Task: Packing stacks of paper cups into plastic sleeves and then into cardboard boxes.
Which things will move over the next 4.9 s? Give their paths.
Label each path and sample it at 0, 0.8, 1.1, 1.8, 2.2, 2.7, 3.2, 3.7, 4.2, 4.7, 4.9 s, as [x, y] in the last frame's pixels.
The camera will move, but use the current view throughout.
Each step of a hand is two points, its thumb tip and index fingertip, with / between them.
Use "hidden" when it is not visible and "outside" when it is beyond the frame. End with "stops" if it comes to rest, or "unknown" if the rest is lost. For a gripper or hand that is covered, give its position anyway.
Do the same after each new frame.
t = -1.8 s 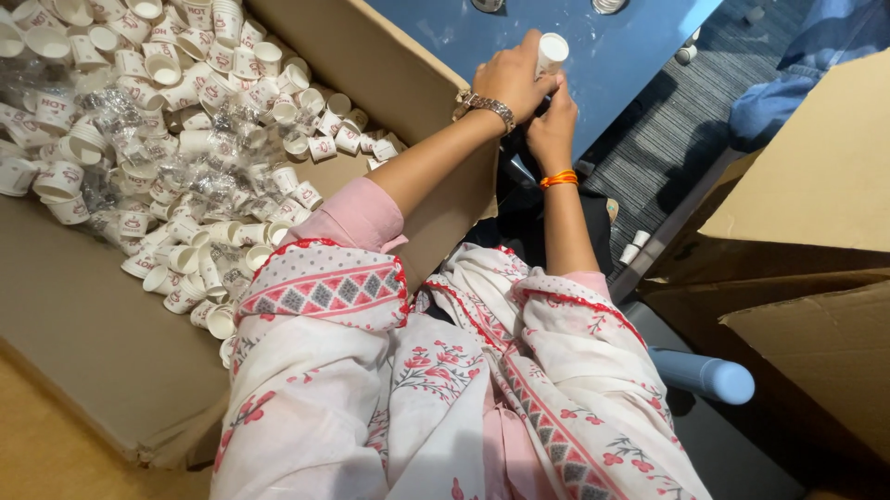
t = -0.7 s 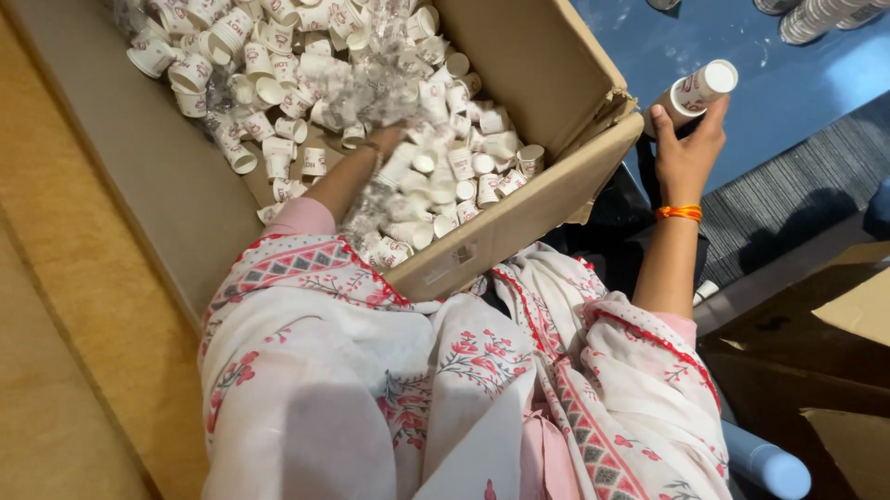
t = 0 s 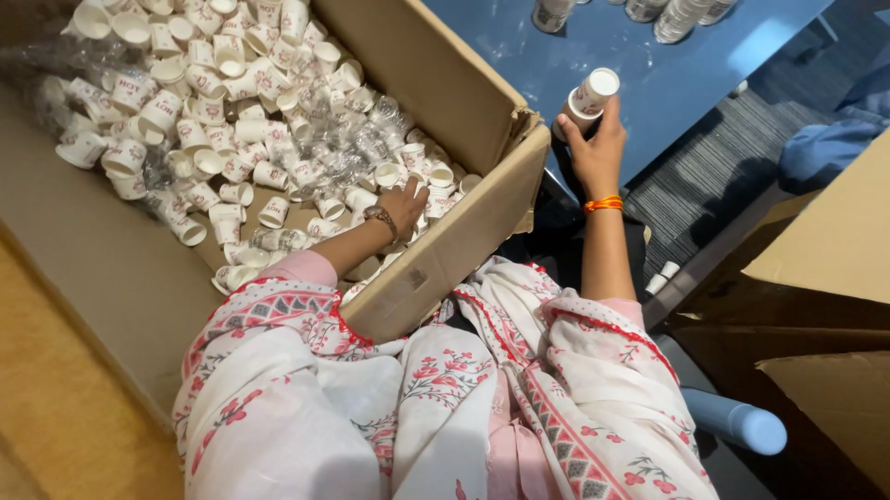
tall stack of white paper cups: [587, 103] [602, 105] [600, 105] [604, 114] [612, 95] [601, 105] [589, 99] [576, 97] [577, 98] [573, 103] [563, 107]
handful of white paper cups: hidden [386, 131] outside [607, 49] [622, 47] [610, 84] [602, 79] hidden hidden hidden hidden
left hand: [409, 230]/[423, 197] [396, 136]/[393, 124] outside [619, 71]/[656, 22] [634, 52]/outside [629, 91]/[619, 57] [602, 98]/[603, 62] [390, 113]/[372, 97] [393, 197]/[395, 178] [365, 230]/[352, 194] [359, 225]/[343, 191]
right hand: [561, 115]/[592, 93] [569, 115]/[604, 97] [569, 117]/[607, 91] [637, 75]/[693, 46] [587, 98]/[619, 74] [577, 107]/[604, 80] [564, 108]/[580, 93] [548, 113]/[571, 89] [546, 111]/[573, 92] [545, 117]/[572, 98] [536, 121]/[564, 100]

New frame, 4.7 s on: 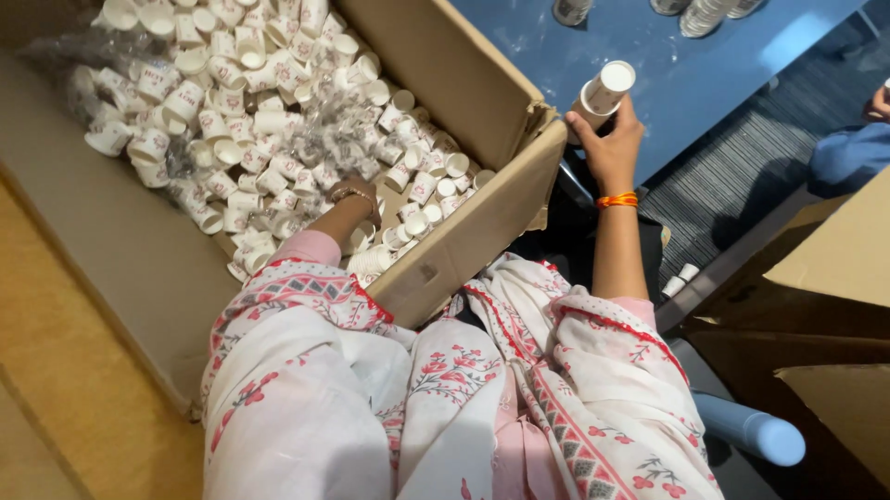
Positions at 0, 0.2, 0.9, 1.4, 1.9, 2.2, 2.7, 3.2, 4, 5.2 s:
tall stack of white paper cups: [597, 99] [586, 103] [601, 115] [595, 108] [580, 109] [583, 124] [596, 128] [597, 119] [590, 109] [596, 108]
short stack of white paper cups: hidden hidden [359, 110] [399, 101] [551, 95] [603, 90] [612, 92] [621, 94] hidden hidden
left hand: [383, 224]/[371, 188] [377, 219]/[363, 184] [390, 122]/[339, 108] [429, 113]/[380, 89] [563, 111]/[536, 75] [614, 109]/[604, 67] [609, 110]/[619, 83] [617, 109]/[630, 73] [381, 107]/[346, 61] [381, 98]/[339, 66]
right hand: [568, 112]/[596, 94] [559, 117]/[587, 96] [583, 118]/[608, 106] [571, 122]/[599, 110] [559, 123]/[588, 105] [559, 136]/[585, 105] [576, 132]/[610, 91] [580, 121]/[599, 93] [572, 120]/[597, 97] [579, 110]/[611, 78]

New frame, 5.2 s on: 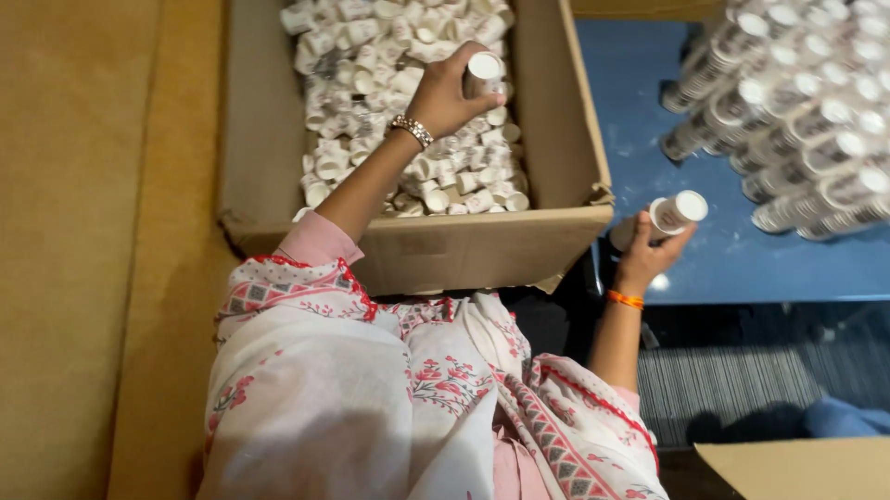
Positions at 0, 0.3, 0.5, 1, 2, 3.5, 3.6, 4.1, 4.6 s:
tall stack of white paper cups: [658, 222] [645, 207] stops
white printed paper cup: [483, 74] [346, 88] [357, 102] hidden hidden hidden hidden hidden hidden
clear plastic sleeve: hidden hidden hidden hidden hidden [705, 307] [697, 293] [700, 298] [576, 316]
left hand: [501, 100]/[487, 59] [363, 111]/[342, 76] [363, 123]/[350, 90] [368, 148]/[365, 127] [358, 91]/[363, 85] [652, 248]/[638, 264] [644, 235]/[634, 260] [624, 227]/[614, 247] [618, 256]/[619, 251]
right hand: [643, 211]/[684, 205] [651, 228]/[723, 229] [586, 163]/[616, 148] [408, 119]/[401, 118] [418, 168]/[393, 159] [787, 358]/[816, 369] [775, 349]/[804, 359] [693, 285]/[689, 270] [633, 258]/[648, 244]

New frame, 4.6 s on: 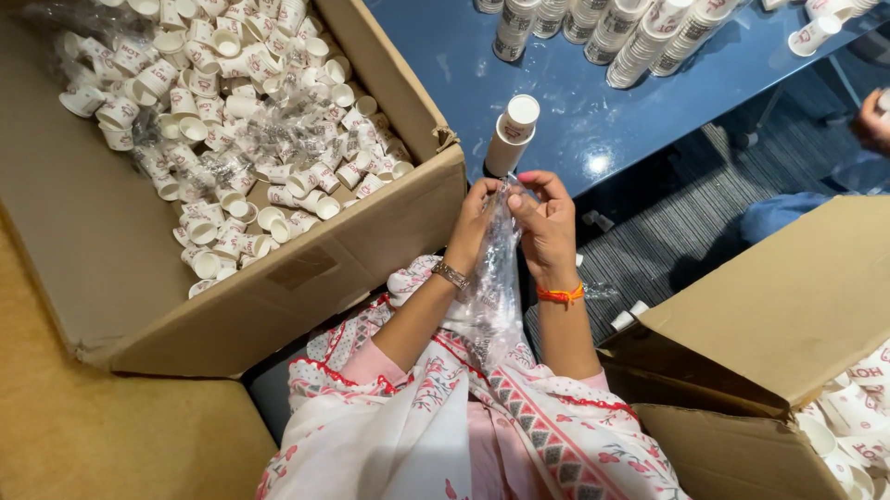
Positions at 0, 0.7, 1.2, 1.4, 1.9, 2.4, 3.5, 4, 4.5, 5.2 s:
tall stack of white paper cups: [512, 136] [512, 136] [512, 136] [512, 136] [512, 136] [538, 143] [563, 177] [520, 190] [506, 216] [526, 229]
clear plastic sleeve: [496, 271] [574, 268] [597, 141] [596, 106] [521, 85] [542, 131] [568, 179] [519, 192] [503, 219] [525, 228]
left hand: [509, 196]/[509, 190] [522, 198]/[520, 197] [522, 89]/[516, 113] [509, 92]/[506, 112] [504, 106]/[507, 130] [509, 143]/[500, 151] [512, 149]/[513, 152] [501, 138]/[506, 140] [509, 146]/[510, 155] [545, 167]/[538, 168]
right hand: [514, 197]/[523, 176] [535, 187]/[540, 178] [556, 123]/[571, 105] [535, 129]/[534, 107] [545, 121]/[541, 111] [548, 162]/[544, 154] [536, 164]/[541, 149] [531, 159]/[528, 151] [536, 162]/[538, 153] [551, 149]/[555, 146]

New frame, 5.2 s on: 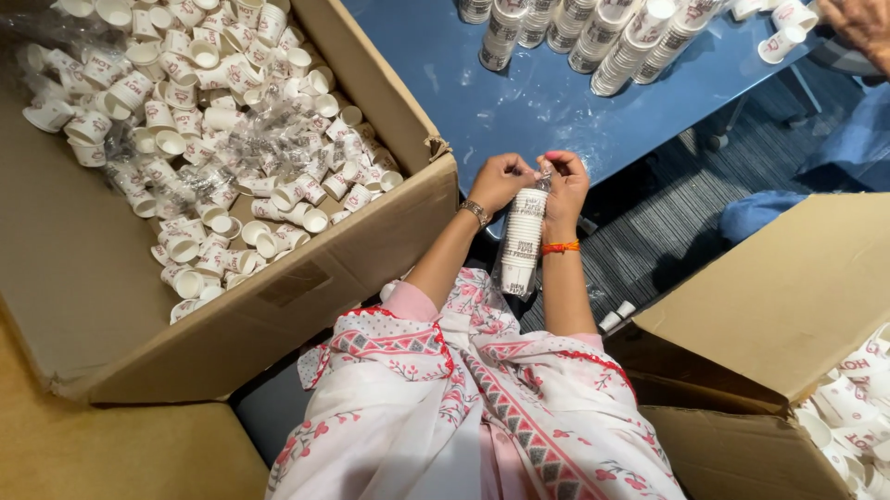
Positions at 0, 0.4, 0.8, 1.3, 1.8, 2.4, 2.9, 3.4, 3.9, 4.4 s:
tall stack of white paper cups: [523, 239] [514, 227] [531, 214] [513, 203] [558, 105] [557, 67] [575, 53] stops
clear plastic sleeve: [523, 239] [514, 228] [529, 217] [511, 206] [558, 105] [557, 68] [575, 53] stops
left hand: [537, 176]/[531, 176] [513, 146]/[502, 146] [543, 158]/[530, 162] [508, 143]/[495, 132] [524, 161]/[502, 127] [512, 183]/[498, 152] [526, 185]/[519, 159] [242, 118]/[241, 109] [257, 171]/[258, 161] [314, 212]/[308, 188]
right hand: [544, 158]/[549, 155] [519, 168]/[523, 157] [550, 157]/[554, 147] [508, 204]/[511, 164] [528, 130]/[558, 120] [529, 99]/[569, 77] [551, 156]/[568, 133] [424, 110]/[423, 96] [388, 210]/[381, 192] [361, 178]/[353, 156]

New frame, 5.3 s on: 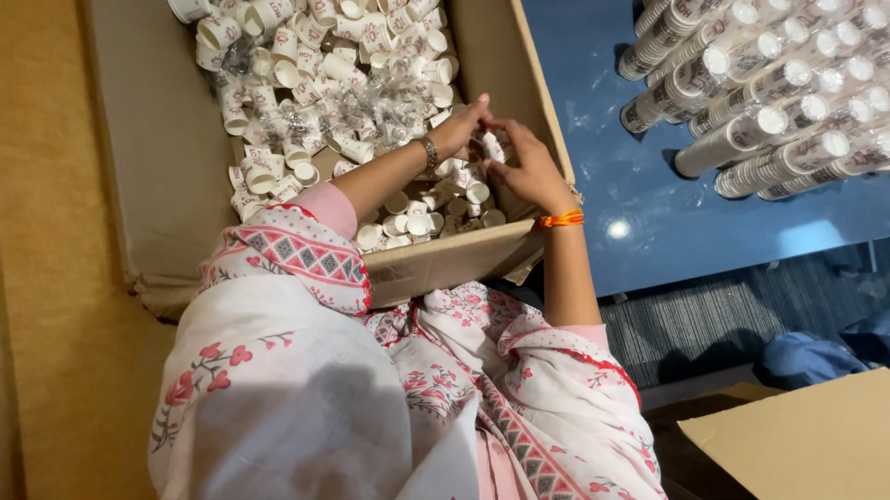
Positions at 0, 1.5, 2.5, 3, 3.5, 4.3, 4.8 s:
short stack of white paper cups: [492, 149] [501, 155] [504, 157] [492, 152] [642, 154] [668, 218] [652, 231]
left hand: [485, 95]/[489, 126] [487, 103]/[464, 94] [429, 211]/[436, 209] [471, 210]/[472, 208] [478, 193]/[474, 189] [477, 187]/[465, 191] [593, 64]/[583, 99]
right hand: [486, 159]/[494, 117] [496, 170]/[499, 146] [489, 172]/[491, 140] [485, 165]/[482, 129] [625, 150]/[659, 144] [652, 216]/[697, 205] [642, 243]/[693, 242]

